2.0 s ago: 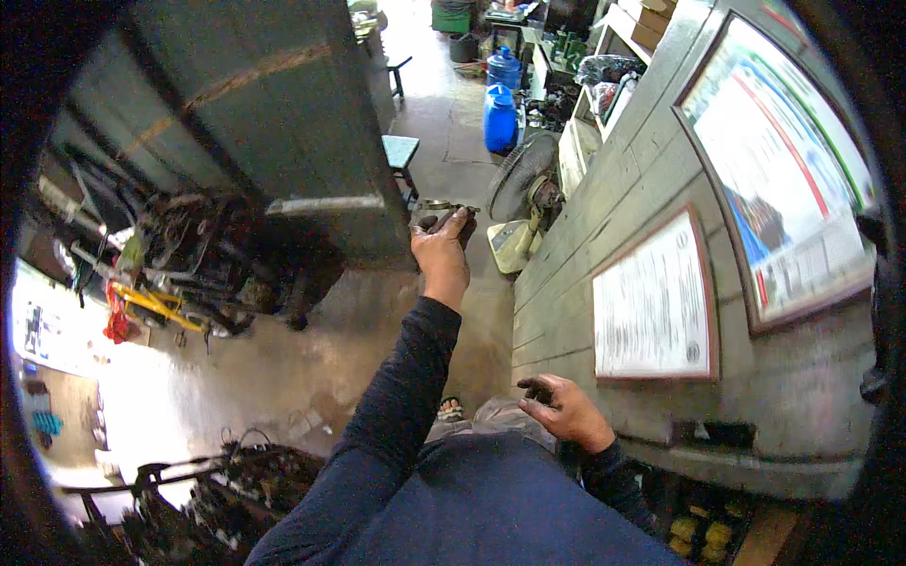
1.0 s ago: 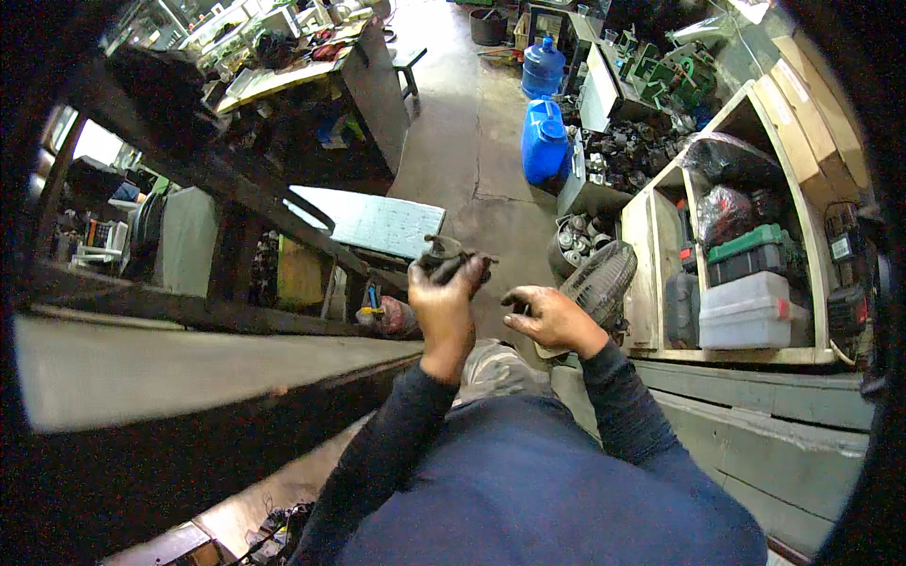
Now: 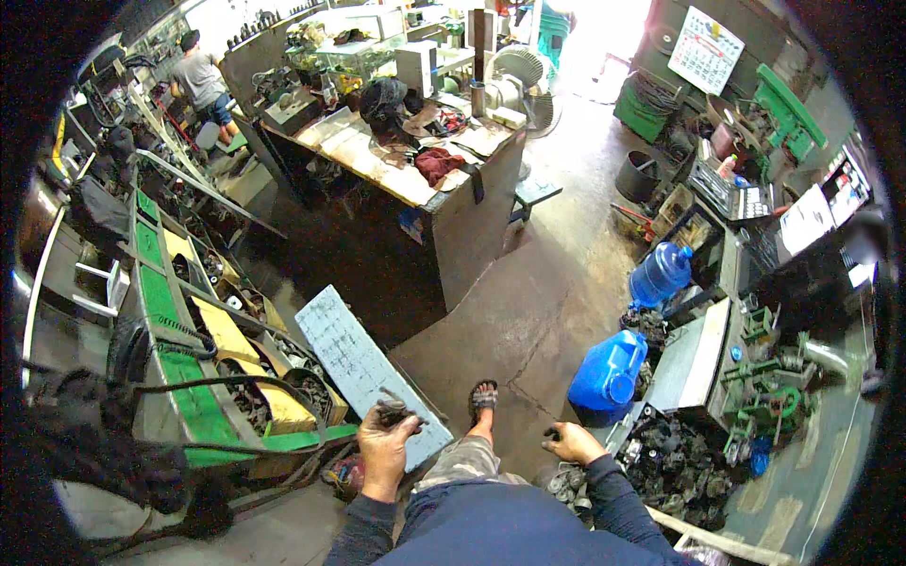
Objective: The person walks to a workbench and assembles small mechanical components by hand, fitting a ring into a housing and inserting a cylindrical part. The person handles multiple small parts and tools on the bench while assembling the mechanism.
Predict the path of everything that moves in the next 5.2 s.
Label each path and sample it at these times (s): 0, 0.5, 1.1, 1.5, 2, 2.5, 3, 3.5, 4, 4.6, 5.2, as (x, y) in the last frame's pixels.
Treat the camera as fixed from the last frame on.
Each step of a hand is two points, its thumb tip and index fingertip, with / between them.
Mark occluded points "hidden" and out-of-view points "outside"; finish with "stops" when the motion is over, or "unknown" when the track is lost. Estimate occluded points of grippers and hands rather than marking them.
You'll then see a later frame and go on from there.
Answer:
grey metal starter fork lever: (398, 410) (303, 232) (250, 179) (232, 165) (216, 158) (204, 147) (213, 124) (218, 109) (229, 99) (242, 89) (273, 75)
left hand: (413, 416)/(403, 407) (316, 228)/(299, 229) (255, 173)/(246, 184) (235, 160)/(228, 170) (219, 155)/(214, 161) (207, 143)/(201, 152) (216, 122)/(213, 125) (221, 107)/(218, 108) (231, 97)/(229, 98) (245, 87)/(244, 88) (274, 73)/(277, 72)
right hand: (541, 443)/(548, 431) (491, 296)/(493, 288) (324, 190)/(321, 187) (282, 170)/(286, 169) (233, 120)/(234, 120) (249, 101)/(251, 105) (260, 118)/(267, 117) (240, 120)/(245, 121) (235, 125)/(238, 128) (220, 124)/(222, 127) (274, 65)/(279, 66)

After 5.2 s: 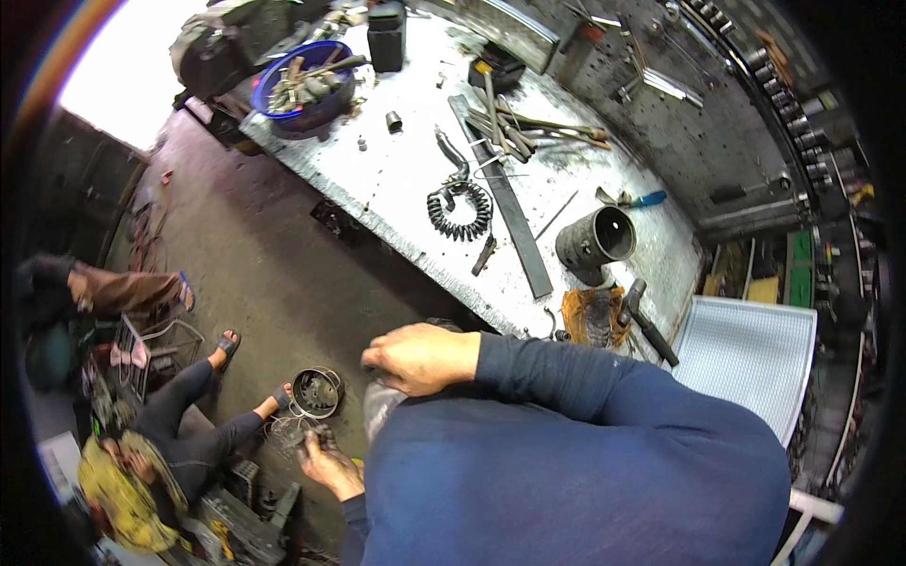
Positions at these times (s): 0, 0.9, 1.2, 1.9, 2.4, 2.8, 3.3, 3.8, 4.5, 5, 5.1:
grey metal starter fork lever: (317, 436) (216, 222) (222, 236) (201, 213) (137, 191) (129, 166) (128, 139) (132, 92) (171, 55) (178, 52) (179, 52)
metal fork lever with spring: (553, 330) (552, 337) (553, 325) (290, 150) (150, 151) (139, 134) (176, 67) (190, 55) stops
left hand: (311, 433)/(301, 426) (216, 216)/(219, 211) (224, 229)/(224, 223) (199, 210)/(197, 202) (140, 190)/(137, 186) (131, 164)/(128, 164) (130, 137)/(128, 136) (134, 92)/(133, 90) (169, 58)/(174, 53) (177, 55)/(182, 50) (177, 54)/(183, 50)
right hand: (388, 383)/(377, 365) (551, 355)/(567, 336) (546, 341)/(556, 334) (303, 166)/(304, 168) (157, 158)/(164, 157) (145, 136)/(149, 137) (180, 71)/(188, 67) (195, 58)/(200, 53) (196, 64)/(200, 62) stops

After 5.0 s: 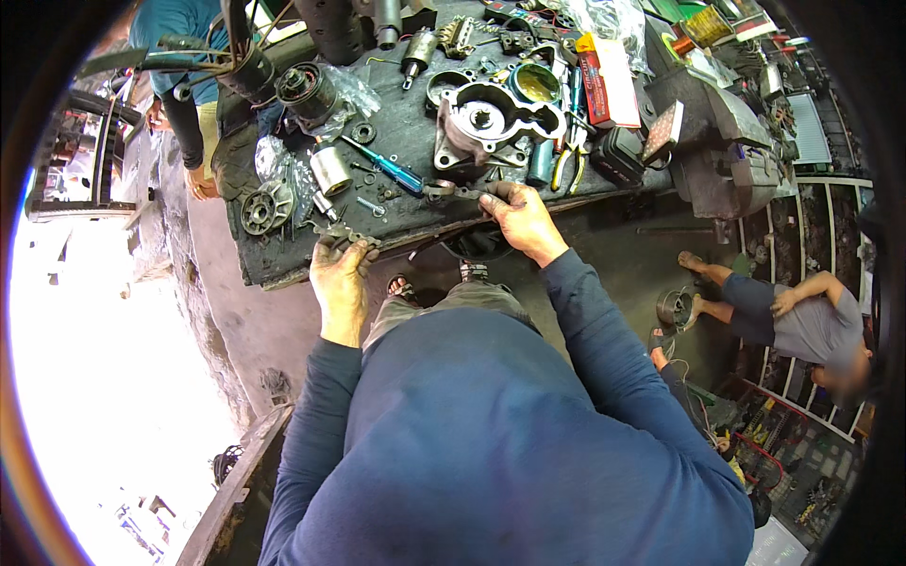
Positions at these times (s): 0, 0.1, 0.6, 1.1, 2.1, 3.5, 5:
grey metal starter fork lever: (347, 238) (355, 233) (392, 231) (401, 239) (406, 245) (416, 221) (410, 224)
metal fork lever with spring: (456, 191) (462, 196) (494, 205) (487, 202) (464, 222) (477, 203) (501, 211)
left hand: (358, 243)/(343, 229) (366, 238)/(350, 225) (406, 236)/(388, 224) (416, 243)/(395, 234) (421, 249)/(401, 241) (432, 225)/(409, 218) (424, 229)/(402, 221)
right hand: (479, 198)/(474, 198) (489, 200)/(484, 201) (517, 205)/(512, 211) (512, 202)/(505, 206) (492, 224)/(483, 226) (505, 205)/(495, 205) (529, 216)/(521, 222)

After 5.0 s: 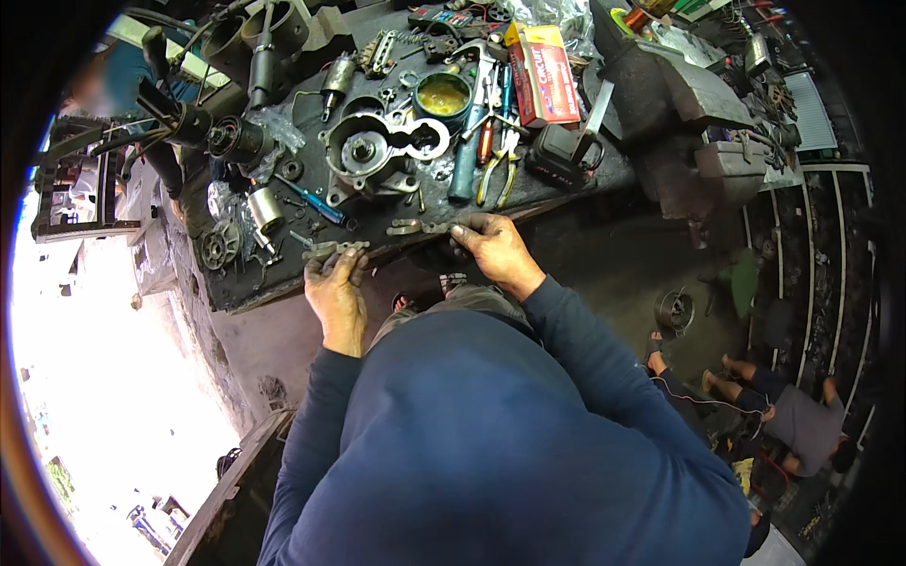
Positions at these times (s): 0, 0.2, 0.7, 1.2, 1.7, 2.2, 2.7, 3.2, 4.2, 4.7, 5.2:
grey metal starter fork lever: (335, 249) (321, 255) (290, 281) (255, 296) (279, 282) (273, 257) (286, 240) (283, 239) (260, 270) (265, 259) (263, 285)
metal fork lever with spring: (422, 228) (479, 204) (386, 39) (439, 38) (513, 35) (492, 55) (457, 69) (460, 66) (511, 46) (491, 48) (491, 48)
left hand: (347, 253)/(330, 247) (334, 255)/(313, 252) (306, 281)/(283, 274) (268, 294)/(249, 291) (293, 286)/(280, 271) (283, 263)/(269, 249) (298, 245)/(280, 233) (295, 242)/(278, 229) (269, 271)/(255, 261) (270, 259)/(261, 250) (269, 284)/(255, 278)
right hand: (451, 231)/(447, 237) (516, 204)/(515, 201) (387, 34)/(393, 31) (441, 18)/(441, 20) (545, 29)/(544, 26) (509, 57)/(506, 49) (470, 69)/(467, 63) (470, 66)/(468, 61) (529, 55)/(538, 54) (515, 65)/(524, 58) (352, 258)/(352, 251)

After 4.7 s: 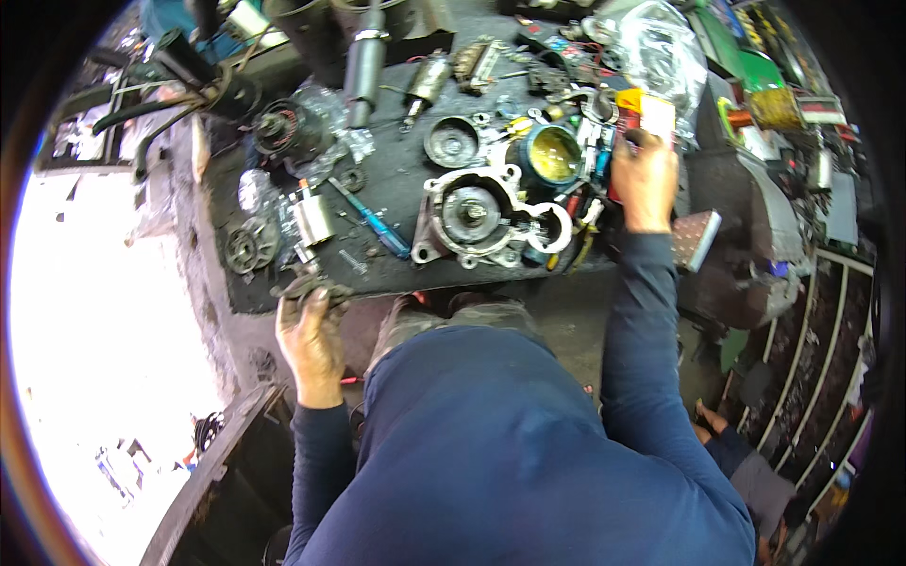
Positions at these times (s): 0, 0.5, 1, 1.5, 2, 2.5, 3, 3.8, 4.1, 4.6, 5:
grey metal starter fork lever: (313, 290) (303, 311) (307, 335) (292, 330) (299, 326) (295, 336) (300, 302) (331, 292) stops
silver metal fork lever: (307, 279) (307, 279) (307, 279) (307, 279) (307, 279) (307, 279) (316, 267) (333, 272) stops
left hand: (320, 292)/(308, 278) (311, 312)/(294, 301) (316, 336)/(305, 326) (298, 329)/(289, 320) (307, 328)/(296, 316) (300, 335)/(292, 327) (311, 307)/(295, 296) (342, 298)/(324, 287) stops
right hand: (624, 140)/(631, 133) (424, 318)/(419, 305) (409, 302)/(413, 293) (353, 296)/(349, 283) (346, 286)/(350, 265) (338, 276)/(347, 263) (343, 270)/(350, 267) (364, 275)/(368, 269) stops

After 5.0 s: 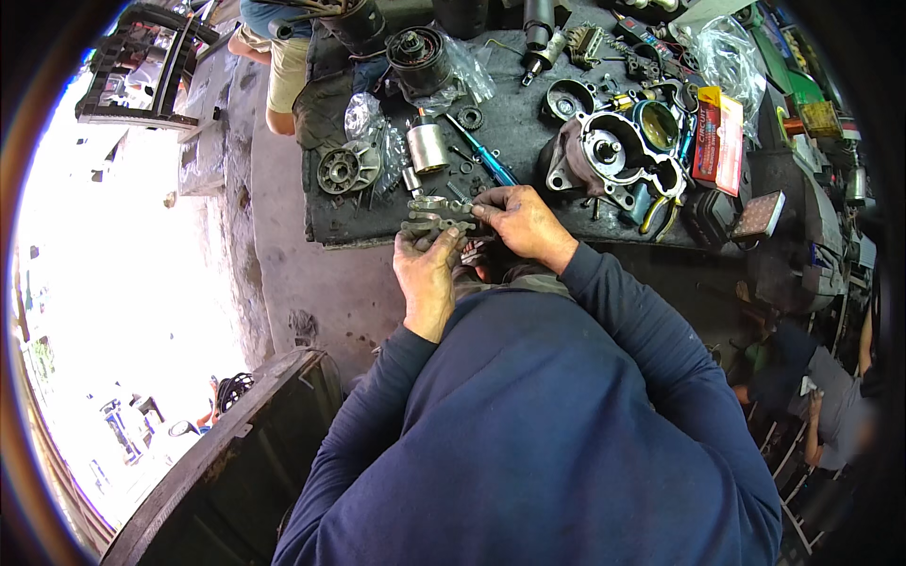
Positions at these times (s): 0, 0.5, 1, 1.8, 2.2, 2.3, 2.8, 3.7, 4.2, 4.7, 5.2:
grey metal starter fork lever: (436, 225) (438, 222) (437, 221) (440, 215) (442, 214) (443, 214) (441, 216) (428, 215) (411, 216) (380, 235) (391, 250)
silver metal fork lever: (443, 207) (443, 205) (444, 202) (447, 196) (448, 196) (449, 196) (448, 199) (457, 193) (477, 137) (502, 106) (499, 109)
left hand: (451, 230)/(431, 219) (451, 227)/(431, 218) (451, 225)/(431, 215) (455, 220)/(435, 210) (456, 219)/(434, 210) (455, 219)/(434, 210) (454, 222)/(434, 212) (445, 221)/(423, 208) (419, 217)/(410, 209) (389, 239)/(377, 227) (399, 255)/(386, 241)
right hand: (475, 210)/(475, 210) (475, 210)/(474, 210) (476, 207)/(474, 209) (479, 202)/(480, 201) (480, 202)/(479, 203) (480, 201)/(480, 205) (480, 203)/(479, 206) (485, 204)/(482, 208) (487, 157)/(484, 165) (499, 121)/(510, 115) (493, 241)/(495, 234)

